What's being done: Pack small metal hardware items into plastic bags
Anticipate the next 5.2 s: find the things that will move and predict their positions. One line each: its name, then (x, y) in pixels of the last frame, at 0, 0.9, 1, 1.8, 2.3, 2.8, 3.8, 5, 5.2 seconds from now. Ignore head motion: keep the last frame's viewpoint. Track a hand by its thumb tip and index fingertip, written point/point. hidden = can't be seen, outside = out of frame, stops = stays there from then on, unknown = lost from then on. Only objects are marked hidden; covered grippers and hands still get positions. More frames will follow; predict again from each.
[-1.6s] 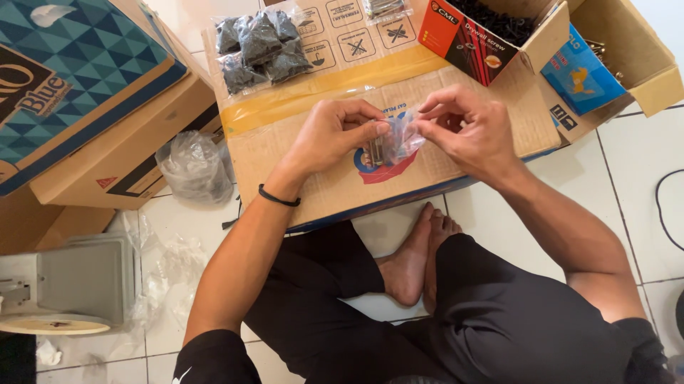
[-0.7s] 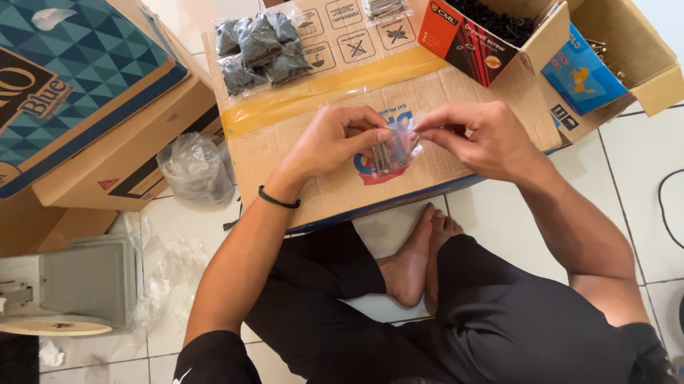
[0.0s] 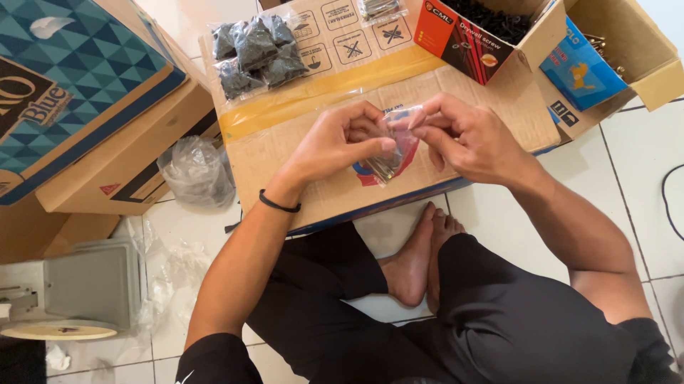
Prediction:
clear plastic bag of metal screws: (393, 147) (397, 137) (398, 139) (423, 113) (422, 121) (423, 124) (416, 119) stops
left hand: (393, 144)/(389, 127) (390, 138)/(390, 121) (392, 138)/(393, 122) (393, 137)/(394, 120) (391, 140)/(387, 118) (388, 130)/(391, 125) stops
right hand: (422, 129)/(414, 124) (433, 148)/(428, 113) (417, 158)/(412, 127) (404, 146)/(397, 140) (407, 154)/(404, 146) (401, 158)/(399, 139) (481, 98)/(477, 90) (592, 52)/(599, 47) (589, 46)/(600, 46)

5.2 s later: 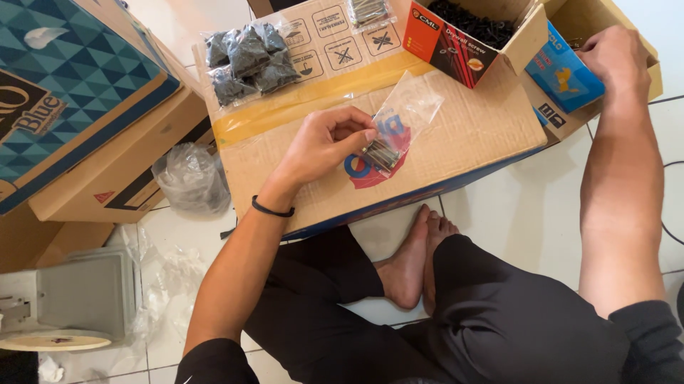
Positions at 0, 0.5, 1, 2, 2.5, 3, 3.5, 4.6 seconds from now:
clear plastic bag of metal screws: (400, 124) (395, 122) (405, 126) (398, 141) (396, 143) (396, 146) (393, 128) (398, 117)
long metal screw: hidden (633, 6) (483, 69) (393, 124) hidden hidden hidden hidden
left hand: (373, 133)/(374, 134) (371, 133)/(372, 134) (374, 136)/(377, 136) (377, 142)/(382, 131) (380, 143)/(384, 125) (383, 145)/(387, 132) (377, 128)/(377, 119) (376, 127)/(379, 120)
right hand: (571, 51)/(581, 51) (653, 13)/(647, 15) (516, 65)/(507, 65) (416, 116)/(401, 133) (424, 102)/(390, 135) (417, 172)/(384, 143) (413, 141)/(408, 102) (391, 143)/(387, 143)

